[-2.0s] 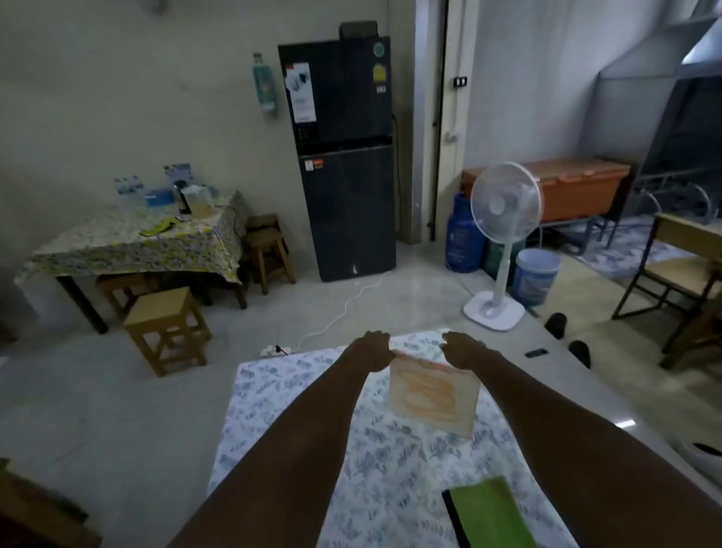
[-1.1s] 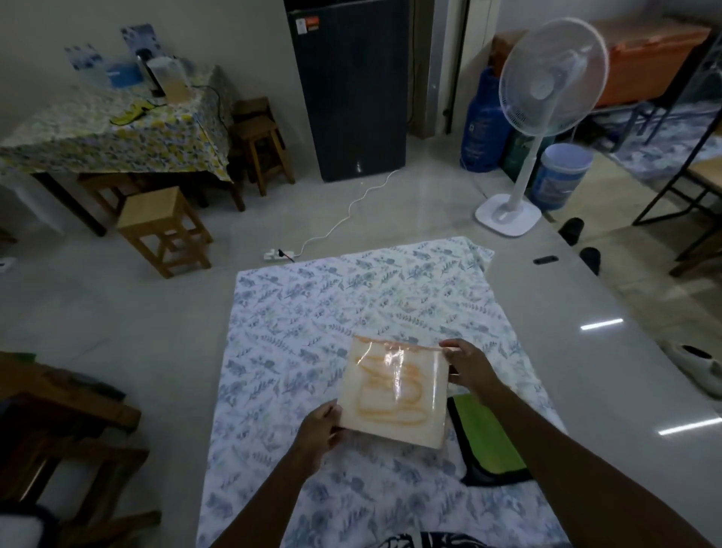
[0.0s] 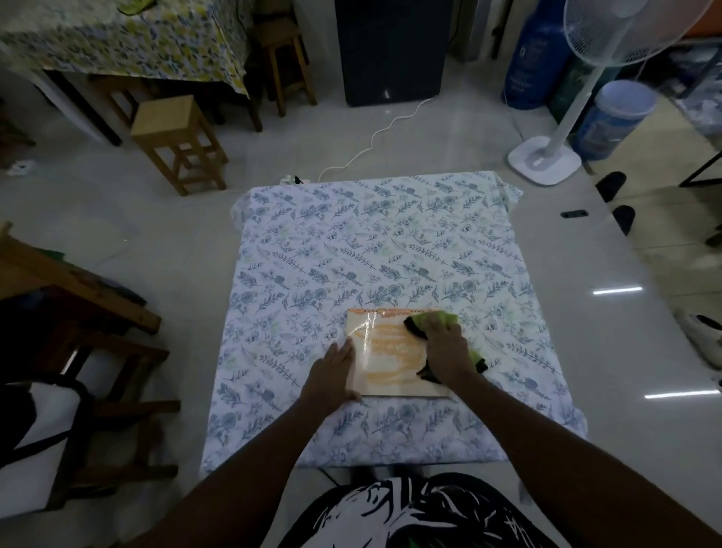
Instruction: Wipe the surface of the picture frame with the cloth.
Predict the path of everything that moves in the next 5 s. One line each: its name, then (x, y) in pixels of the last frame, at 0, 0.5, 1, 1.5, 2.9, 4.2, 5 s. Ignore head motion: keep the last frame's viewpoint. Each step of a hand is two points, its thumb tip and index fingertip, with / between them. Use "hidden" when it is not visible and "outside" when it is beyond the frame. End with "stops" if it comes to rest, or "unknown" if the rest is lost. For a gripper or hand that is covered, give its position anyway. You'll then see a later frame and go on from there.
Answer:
green cloth with black edging: (444, 345) (439, 339) (413, 346) (396, 354) (363, 332) (390, 368) (415, 351)
left hand: (363, 402)/(349, 344) (359, 398)/(351, 343) (355, 395)/(351, 342) (356, 397)/(350, 343) (357, 399)/(332, 337) (355, 398)/(338, 336) (350, 391)/(341, 335)
right hand: (435, 343)/(427, 319) (429, 349)/(410, 326) (405, 360)/(389, 332) (395, 377)/(376, 349) (370, 351)/(353, 322) (396, 376)/(374, 357) (418, 355)/(402, 327)

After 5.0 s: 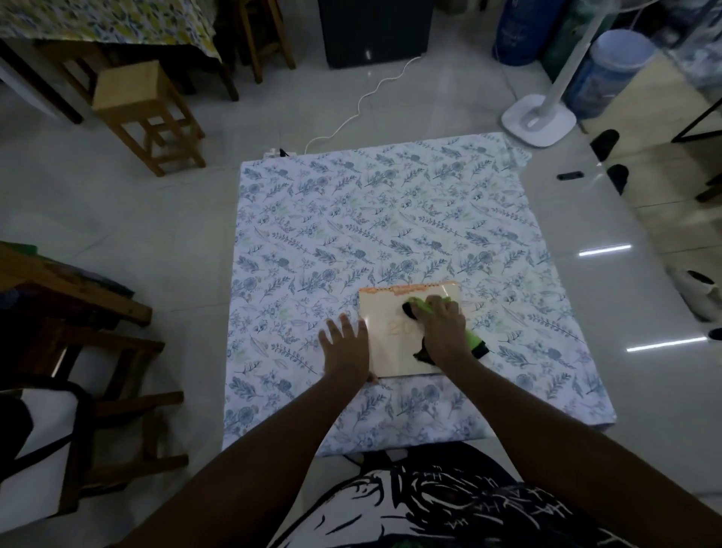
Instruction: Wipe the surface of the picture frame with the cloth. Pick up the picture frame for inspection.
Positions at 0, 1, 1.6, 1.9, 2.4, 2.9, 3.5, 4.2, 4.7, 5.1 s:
green cloth with black edging: (444, 331) (475, 318) (462, 337) (457, 328) (439, 322) (419, 323) (403, 333) (439, 319) (511, 321) (515, 320)
left hand: (370, 374)/(355, 317) (376, 383)/(358, 317) (377, 383)/(357, 318) (376, 382)/(357, 318) (376, 381)/(356, 317) (378, 382)/(349, 318) (378, 381)/(345, 319) (379, 380)/(345, 319) (389, 367)/(351, 318) (377, 332)/(358, 318)
right hand: (438, 332)/(419, 304) (464, 315)/(445, 290) (438, 347)/(421, 317) (442, 325)/(419, 304) (422, 317)/(402, 296) (399, 327)/(379, 307) (387, 339)/(366, 324) (425, 331)/(410, 294) (482, 314)/(493, 288) (449, 306)/(459, 297)

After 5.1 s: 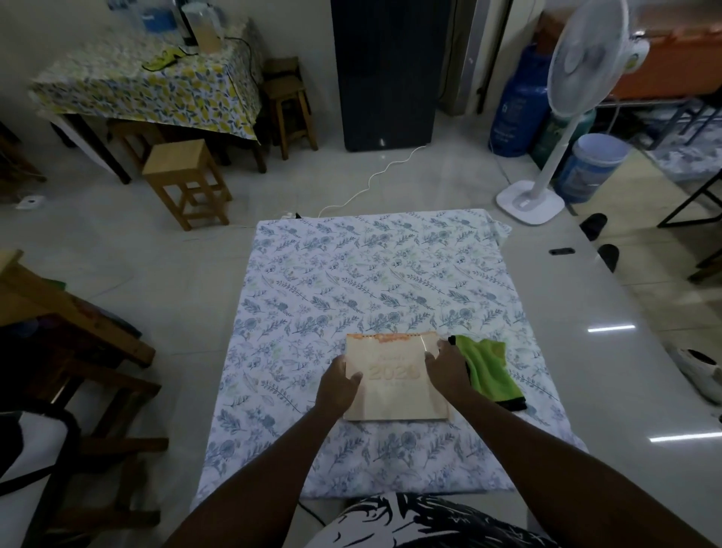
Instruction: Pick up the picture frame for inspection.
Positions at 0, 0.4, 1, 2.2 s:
cream picture frame with orange trim: (395, 376) (394, 379) (386, 357) (318, 260)
left hand: (360, 374)/(344, 360) (355, 370)/(339, 360) (348, 343)/(334, 340) (273, 258)/(261, 234)
right hand: (429, 355)/(439, 348) (427, 358)/(435, 357) (428, 325)/(438, 326) (354, 246)/(359, 236)

